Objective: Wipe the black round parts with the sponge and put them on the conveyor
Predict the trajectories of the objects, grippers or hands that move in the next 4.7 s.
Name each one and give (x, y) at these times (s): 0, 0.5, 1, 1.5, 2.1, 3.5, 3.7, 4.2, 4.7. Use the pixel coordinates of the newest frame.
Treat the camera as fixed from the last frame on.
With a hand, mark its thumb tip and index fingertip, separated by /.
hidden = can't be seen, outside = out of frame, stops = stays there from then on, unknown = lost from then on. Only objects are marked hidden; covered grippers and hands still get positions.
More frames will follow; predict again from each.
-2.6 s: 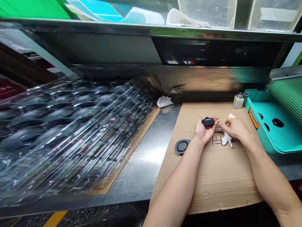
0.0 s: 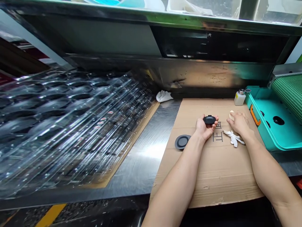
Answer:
black round part: (209, 120) (211, 119) (212, 121) (216, 119) (214, 124) (211, 117) (218, 120) (211, 118) (217, 116)
cream half-round sponge: (232, 115) (217, 116) (219, 116) (224, 115) (219, 117) hidden hidden (233, 114) (233, 114)
small white cloth: (234, 138) hidden hidden hidden hidden (230, 129) (230, 130) (229, 132) (230, 138)
left hand: (205, 115)/(215, 115) (207, 114)/(216, 112) (208, 115)/(216, 113) (213, 114)/(219, 110) (213, 115)/(220, 113) (204, 113)/(211, 111) (213, 114)/(219, 113) (206, 113)/(213, 111) (222, 118)/(210, 105)
right hand: (229, 117)/(231, 114) (215, 125)/(212, 123) (216, 126)/(213, 123) (218, 120)/(224, 110) (218, 117)/(221, 115) (225, 116)/(225, 121) (221, 116)/(220, 119) (225, 122)/(228, 129) (224, 130)/(226, 133)

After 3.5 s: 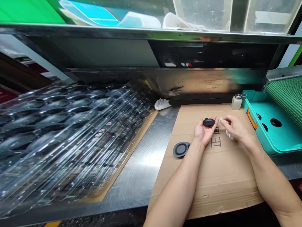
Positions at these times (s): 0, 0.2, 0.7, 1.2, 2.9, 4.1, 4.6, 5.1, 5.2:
black round part: (209, 122) (216, 125) (209, 124) (214, 122) (183, 130) hidden (193, 124) stops
black round part: hidden hidden hidden hidden hidden (300, 95) (213, 125) (211, 124) (214, 124)
cream half-round sponge: hidden hidden (230, 119) (230, 119) (231, 124) hidden (229, 119) (210, 124) (216, 115)
small white cloth: (228, 133) (228, 134) (227, 136) (229, 142) (226, 153) stops
left hand: (202, 119)/(209, 116) (211, 120)/(217, 118) (203, 119)/(210, 117) (219, 123)/(207, 111) (188, 127)/(182, 125) outside/(296, 92) (209, 121)/(215, 119) stops
right hand: (222, 121)/(223, 126) (219, 121)/(218, 124) (223, 127)/(226, 133) (222, 134)/(224, 138) (224, 125)/(225, 122) unknown

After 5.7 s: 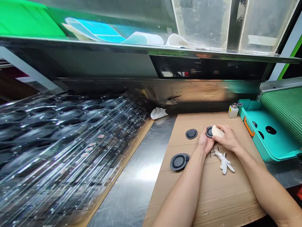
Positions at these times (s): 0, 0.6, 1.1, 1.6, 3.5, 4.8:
black round part: (210, 132) (211, 133) (214, 134) (214, 133) (216, 137) (213, 134)
cream half-round sponge: (217, 131) (214, 138) (219, 131) (219, 127) hidden (236, 134)
small white cloth: (224, 162) (224, 162) (224, 162) (224, 162) hidden (219, 141)
left hand: (206, 126)/(213, 125) (208, 128)/(215, 127) (208, 128)/(216, 128) (209, 128)/(216, 126) (210, 125)/(218, 135) (208, 127)/(217, 129)
right hand: (215, 135)/(216, 126) (213, 135)/(211, 130) (218, 131)/(216, 129) (215, 130)/(218, 127) (218, 132)/(216, 132) (217, 131)/(217, 132)

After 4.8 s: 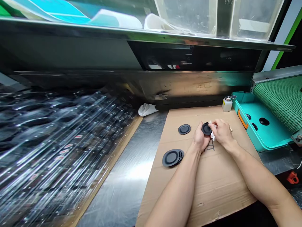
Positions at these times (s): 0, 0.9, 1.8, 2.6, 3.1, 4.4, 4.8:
cream half-round sponge: (230, 129) (230, 129) (230, 129) (230, 129) (230, 129) (208, 119) (218, 122)
small white cloth: (213, 135) (210, 127) (210, 127) (205, 128) hidden (218, 154) (218, 154)
left hand: (202, 122)/(211, 123) (203, 123)/(212, 122) (201, 123)/(208, 121) (201, 123)/(209, 121) (196, 124)/(203, 121) (201, 122)/(208, 117) (199, 123)/(206, 119)
right hand: (210, 125)/(211, 126) (210, 131)/(206, 131) (213, 128)/(210, 125) (210, 128)/(207, 126) (210, 134)/(207, 133) (207, 127)/(208, 125) (215, 126)/(217, 119)

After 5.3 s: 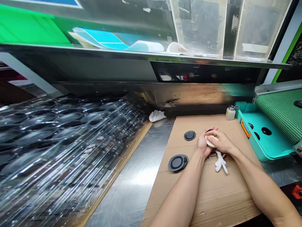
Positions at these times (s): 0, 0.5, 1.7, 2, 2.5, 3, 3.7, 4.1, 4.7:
black round part: (210, 132) (211, 136) (208, 131) (209, 131) (211, 135) (197, 146) (178, 165) hidden hidden
stack of black round parts: (178, 163) (178, 163) (178, 163) (178, 163) (178, 163) (179, 165) (181, 168) (186, 166) outside
cream half-round sponge: (210, 141) (224, 131) (230, 130) stops
small white cloth: (220, 162) (220, 162) (222, 149) (223, 149) (224, 150) (224, 151) (222, 152) (223, 151) (224, 149)
left hand: (207, 129)/(214, 126) (207, 130)/(213, 129) (212, 130)/(206, 125) (213, 132)/(203, 124) (213, 131)/(213, 134) (196, 142)/(198, 138) (181, 158)/(183, 153) (190, 171)/(192, 160) outside
right hand: (209, 137)/(206, 133) (223, 128)/(225, 125) (221, 136)/(222, 139) (222, 134)/(220, 135) (221, 133)/(217, 132) (220, 137)/(218, 138) (219, 139)/(217, 140) (219, 139)/(218, 141) (284, 189)/(284, 185)

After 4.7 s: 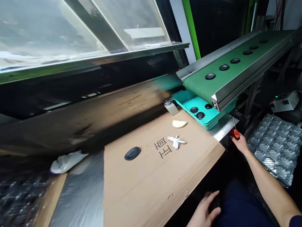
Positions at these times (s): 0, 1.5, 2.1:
stack of black round parts: (215, 205) (208, 185) (208, 188)
orange-handled screwdriver: (236, 133) (226, 194) (226, 198)
left hand: (223, 209)/(221, 191) (215, 182)/(210, 175) (203, 180)/(205, 178)
right hand: (232, 137)/(234, 134) (229, 197)/(234, 198) (229, 201)/(233, 200)

